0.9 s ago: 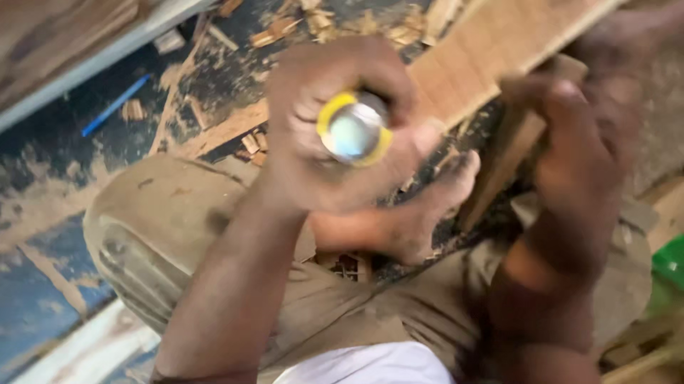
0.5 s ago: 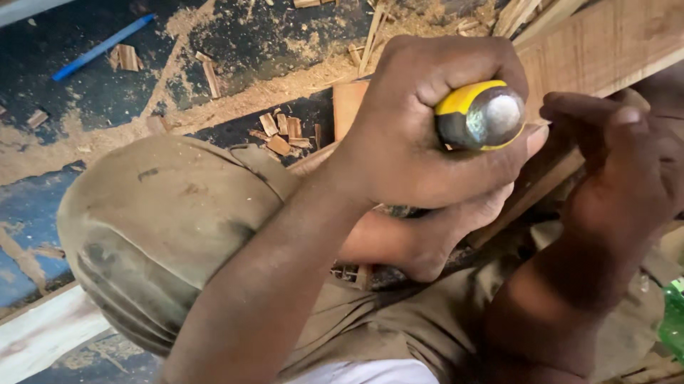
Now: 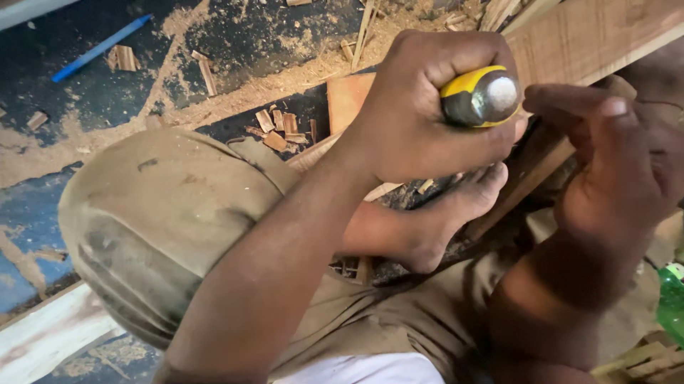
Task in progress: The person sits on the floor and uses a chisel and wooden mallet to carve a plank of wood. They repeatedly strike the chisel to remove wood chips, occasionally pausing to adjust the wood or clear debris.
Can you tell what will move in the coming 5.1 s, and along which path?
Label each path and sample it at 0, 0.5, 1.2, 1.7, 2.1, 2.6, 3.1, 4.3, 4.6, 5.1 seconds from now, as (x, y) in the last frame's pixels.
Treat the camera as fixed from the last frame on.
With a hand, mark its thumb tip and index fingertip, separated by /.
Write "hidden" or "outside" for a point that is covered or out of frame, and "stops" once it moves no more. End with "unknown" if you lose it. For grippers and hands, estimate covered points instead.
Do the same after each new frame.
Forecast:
yellow and black chisel: (479, 98) hidden hidden (461, 124) (462, 103) hidden hidden (478, 114) (461, 114) (434, 113)
left hand: (523, 125)/(497, 106) (457, 141)/(441, 130) (461, 138)/(440, 132) (514, 144)/(477, 131) (517, 125)/(484, 108) (412, 115)/(441, 84) (420, 121)/(442, 89) (504, 151)/(495, 120) (449, 164)/(461, 117) (480, 134)/(486, 118)
right hand: (628, 117)/(560, 102) (429, 77)/(451, 103) (417, 78)/(413, 81) (679, 109)/(629, 85) (675, 122)/(600, 108) (346, 103)/(396, 102) (356, 75)/(381, 95) outside/(615, 163) (470, 117)/(485, 133) (589, 135)/(542, 117)

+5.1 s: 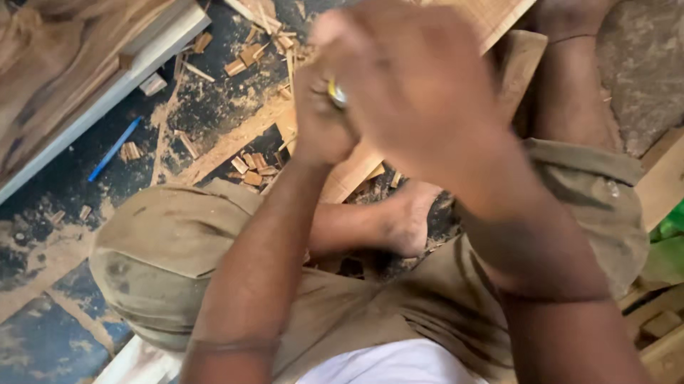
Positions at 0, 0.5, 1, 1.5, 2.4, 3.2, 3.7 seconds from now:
yellow and black chisel: (338, 93) (325, 90) (312, 86) (544, 75) (625, 80) (614, 88) (578, 109)
light wooden plank: (489, 21) (489, 21) (489, 21) (489, 21) (489, 147) (413, 167) (398, 161)
left hand: (380, 95)/(378, 82) (373, 112)/(385, 77) (332, 73)/(315, 65) (341, 61)/(330, 104) (341, 151)/(310, 147) (302, 137)/(292, 122) (298, 133)/(287, 123)
right hand: (332, 55)/(336, 59) (279, 78)/(326, 91) (435, 67)/(428, 40) (520, 140)/(514, 132) (562, 122)/(561, 108) (552, 127)/(552, 113) (542, 118)/(544, 111)

